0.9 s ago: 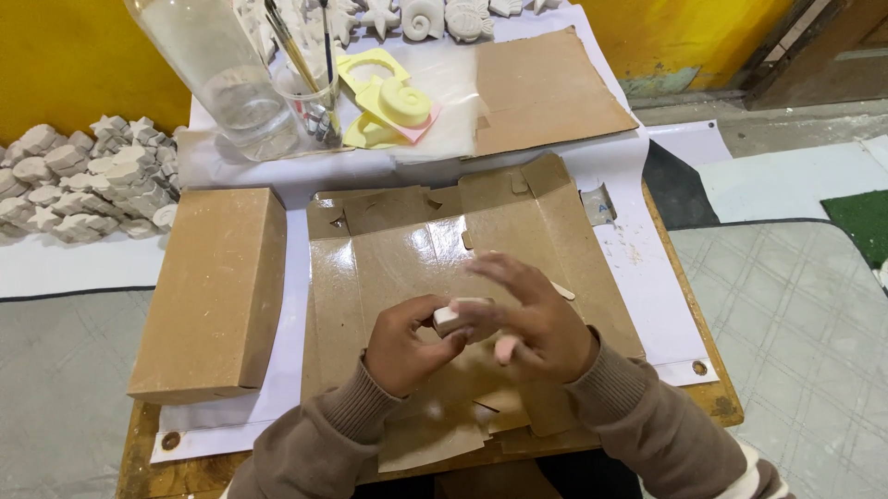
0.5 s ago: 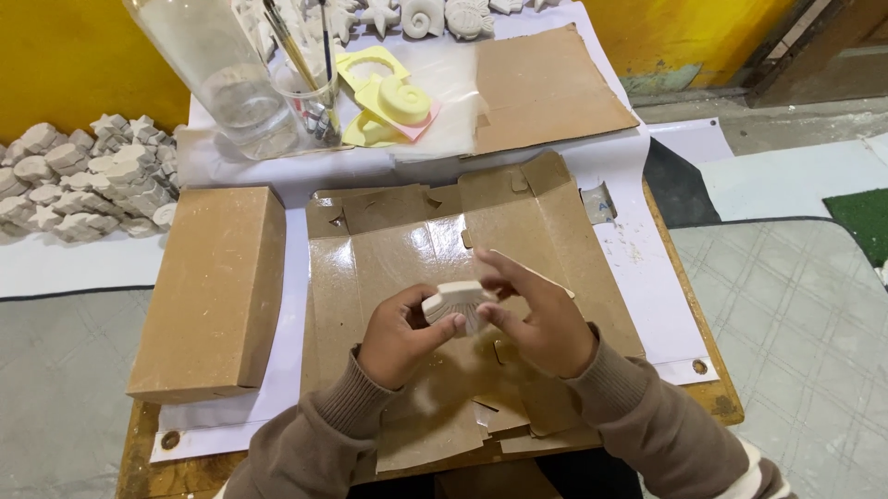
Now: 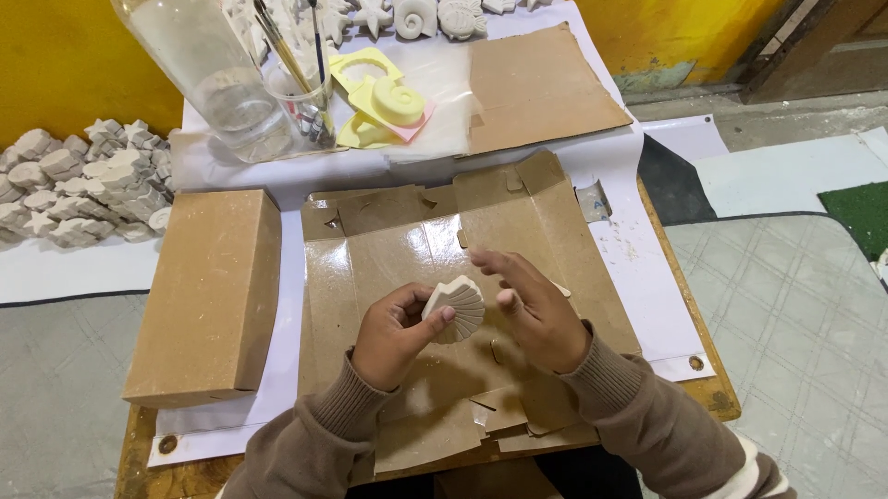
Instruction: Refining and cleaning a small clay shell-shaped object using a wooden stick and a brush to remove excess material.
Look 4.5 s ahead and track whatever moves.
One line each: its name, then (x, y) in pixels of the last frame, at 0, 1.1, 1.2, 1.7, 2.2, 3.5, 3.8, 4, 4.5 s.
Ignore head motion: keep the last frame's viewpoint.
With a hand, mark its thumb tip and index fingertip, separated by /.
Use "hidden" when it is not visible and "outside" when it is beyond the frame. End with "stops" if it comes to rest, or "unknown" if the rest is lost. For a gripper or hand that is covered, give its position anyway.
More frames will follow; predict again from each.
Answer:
white clay scallop shell: (455, 308) (430, 292) (425, 289) (422, 283) (443, 298) (452, 309) (432, 298) (423, 291) (416, 284)
left hand: (455, 310)/(451, 300) (427, 285)/(420, 286) (418, 280)/(410, 286) (410, 277)/(404, 288) (442, 295)/(427, 299) (460, 323)/(439, 304) (439, 304)/(414, 257) (426, 296)/(399, 261) (417, 281)/(395, 273)
right hand: (504, 305)/(470, 258) (463, 349)/(437, 283) (461, 340)/(438, 276) (453, 340)/(443, 262) (471, 336)/(450, 261) (496, 327)/(448, 272) (470, 349)/(440, 270) (460, 344)/(436, 268) (455, 347)/(443, 261)

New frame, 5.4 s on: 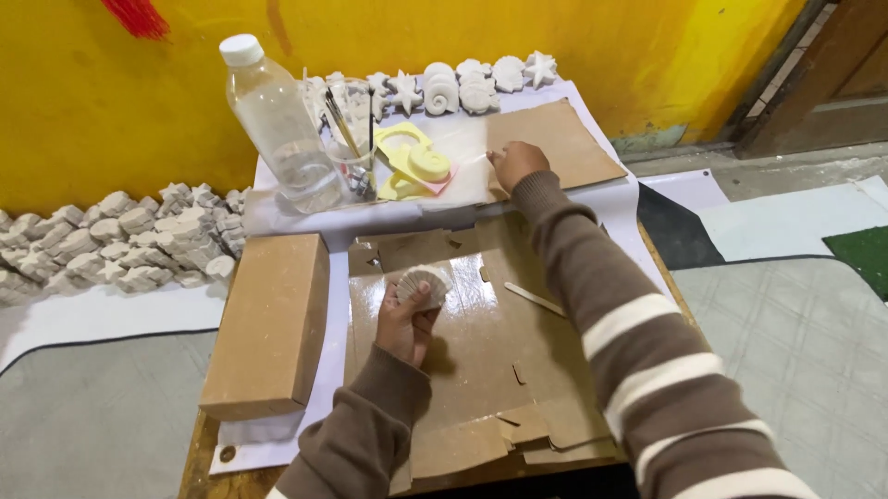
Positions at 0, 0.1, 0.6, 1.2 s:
white clay scallop shell: (423, 287) (428, 290) (443, 298) (450, 303)
left hand: (424, 281)/(412, 282) (429, 282)/(417, 282) (444, 294)/(429, 289) (443, 297)/(445, 290)
right hand: (492, 154)/(503, 154) (486, 156)/(501, 159) (494, 146)/(495, 152) (501, 118)/(493, 100)

